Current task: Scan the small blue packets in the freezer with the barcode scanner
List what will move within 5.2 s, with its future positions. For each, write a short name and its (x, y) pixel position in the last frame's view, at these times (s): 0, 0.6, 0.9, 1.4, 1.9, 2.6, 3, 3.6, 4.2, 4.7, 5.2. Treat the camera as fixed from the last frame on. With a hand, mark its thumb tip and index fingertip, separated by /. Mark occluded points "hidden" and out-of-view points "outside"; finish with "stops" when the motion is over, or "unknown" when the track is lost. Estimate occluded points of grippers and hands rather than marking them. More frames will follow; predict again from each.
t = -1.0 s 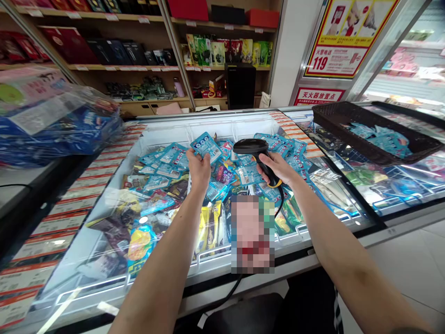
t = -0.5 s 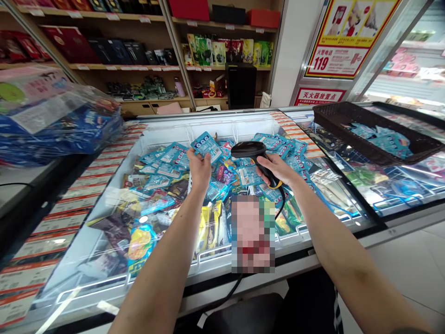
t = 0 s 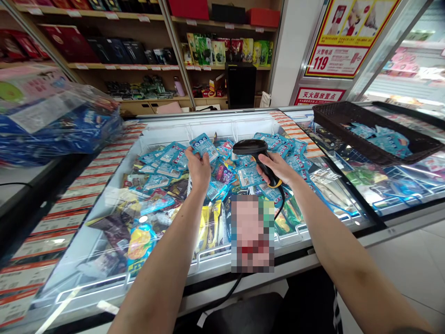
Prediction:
black and yellow barcode scanner: (259, 153) (263, 148) (266, 147) (268, 146) (267, 147) (265, 146) (261, 149) (259, 152) (260, 151) (267, 147) (268, 146)
small blue packet: (250, 175) (250, 175) (250, 175) (250, 175) (250, 178) (216, 144) (209, 144) (210, 143) (210, 143) (205, 154) (203, 152)
left hand: (208, 152)/(196, 147) (222, 161)/(218, 149) (212, 162)/(217, 154) (239, 168)/(235, 166) (250, 185)/(243, 172) (219, 154)/(211, 150) (216, 152)/(207, 150) (217, 153)/(208, 151) (217, 153)/(211, 150) (200, 156)/(194, 145) (216, 162)/(218, 156)
right hand: (260, 156)/(259, 163) (265, 150)/(261, 158) (268, 148)/(262, 155) (269, 145)/(264, 152) (269, 145)/(265, 153) (268, 148)/(262, 155) (265, 152)/(260, 158) (260, 156)/(258, 163) (262, 154)/(258, 161) (270, 146)/(263, 151) (271, 144)/(264, 152)

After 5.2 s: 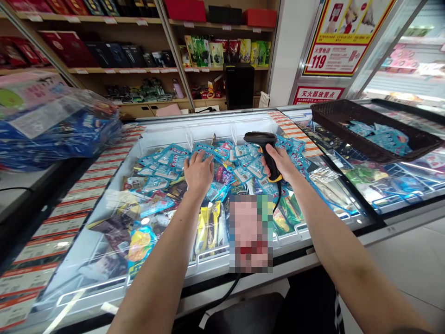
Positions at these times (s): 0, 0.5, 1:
left hand: (214, 163)/(216, 157) (213, 160)/(214, 152) (237, 153)/(237, 145)

